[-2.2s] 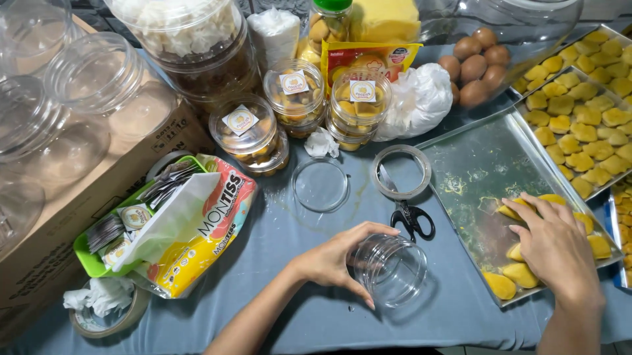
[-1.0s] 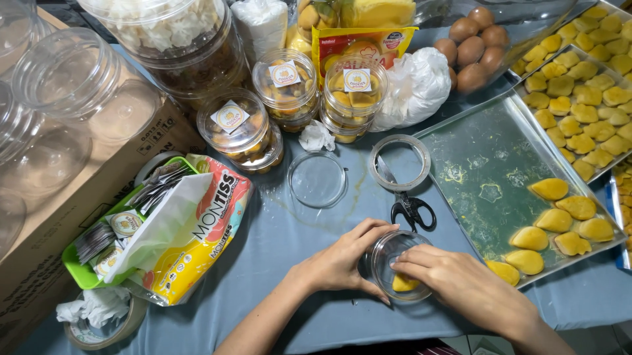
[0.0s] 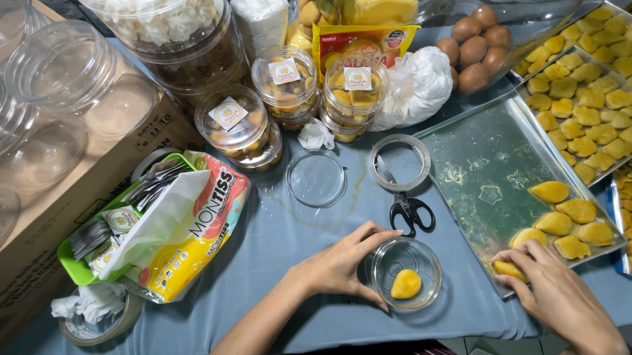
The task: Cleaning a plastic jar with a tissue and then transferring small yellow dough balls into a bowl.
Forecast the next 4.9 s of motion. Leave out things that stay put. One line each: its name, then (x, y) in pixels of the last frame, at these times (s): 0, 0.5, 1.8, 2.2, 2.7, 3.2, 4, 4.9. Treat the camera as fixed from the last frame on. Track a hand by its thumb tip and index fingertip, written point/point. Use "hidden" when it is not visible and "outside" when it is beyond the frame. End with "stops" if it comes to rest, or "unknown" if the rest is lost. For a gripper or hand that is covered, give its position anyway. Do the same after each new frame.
yellow teardrop dough piece: (510, 269) (400, 281) (395, 286) stops
yellow teardrop dough piece: (528, 238) (528, 238) (527, 242) (531, 246) (420, 281) (385, 265) stops
yellow teardrop dough piece: (578, 210) (578, 210) (578, 210) (578, 210) (578, 210) (578, 210) (578, 210) (555, 220)
left hand: (385, 309)/(402, 233) (387, 313)/(407, 238) (388, 317)/(393, 235) (387, 312)/(402, 230) (396, 315)/(382, 245) (398, 313)/(386, 244) (405, 314)/(387, 247) (403, 316)/(389, 246)
right hand: (501, 284)/(497, 261) (397, 291)/(392, 271) (539, 262)/(531, 228) (523, 254)/(531, 235) (408, 296)/(413, 274) (393, 282)/(389, 276) (406, 280)/(401, 256) (546, 230)/(565, 209)

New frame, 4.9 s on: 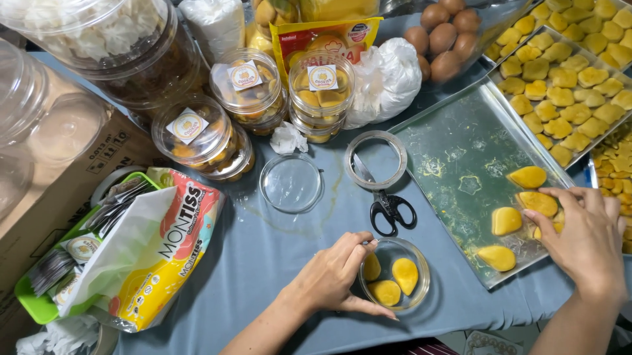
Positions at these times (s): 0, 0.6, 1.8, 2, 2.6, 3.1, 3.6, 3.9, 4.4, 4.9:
yellow teardrop dough piece: (538, 204) (408, 272) (380, 252) (380, 253) (374, 258) stops
yellow teardrop dough piece: (506, 221) (506, 221) (506, 221) (506, 221) (496, 221) (415, 276) (390, 293) (399, 292) stops
yellow teardrop dough piece: (497, 257) (497, 257) (497, 257) (497, 257) (497, 257) (497, 257) (497, 257) (496, 256) (489, 260) (477, 246)
left hand: (390, 319)/(372, 248) (390, 319)/(377, 246) (390, 312)/(379, 264) (390, 313)/(370, 271) (392, 317)/(364, 275) (391, 315)/(367, 270) (389, 315)/(368, 270) (389, 318)/(381, 245) (391, 319)/(384, 244) (387, 333)/(361, 271)
right hand: (530, 214)/(548, 192) (433, 280)/(401, 254) (404, 274)/(387, 257) (418, 281)/(391, 259) (488, 236)/(510, 208) (434, 295)/(413, 267) (413, 296)/(390, 300) (501, 253)/(486, 231) (493, 279)/(490, 252) (484, 268)/(475, 233)

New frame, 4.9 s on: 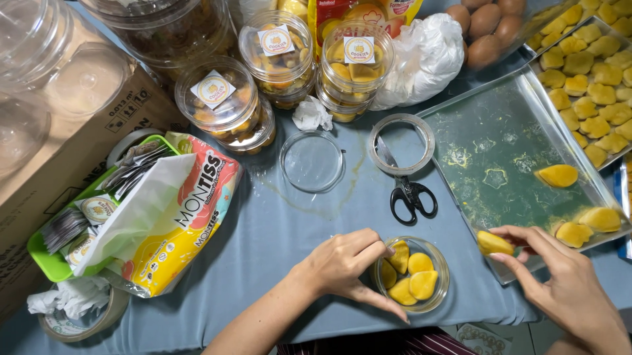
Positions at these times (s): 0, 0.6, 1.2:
yellow teardrop dough piece: (495, 244) (405, 255) (410, 253)
right hand: (498, 266)/(492, 231) (417, 272)/(412, 246) (412, 266)/(424, 254)

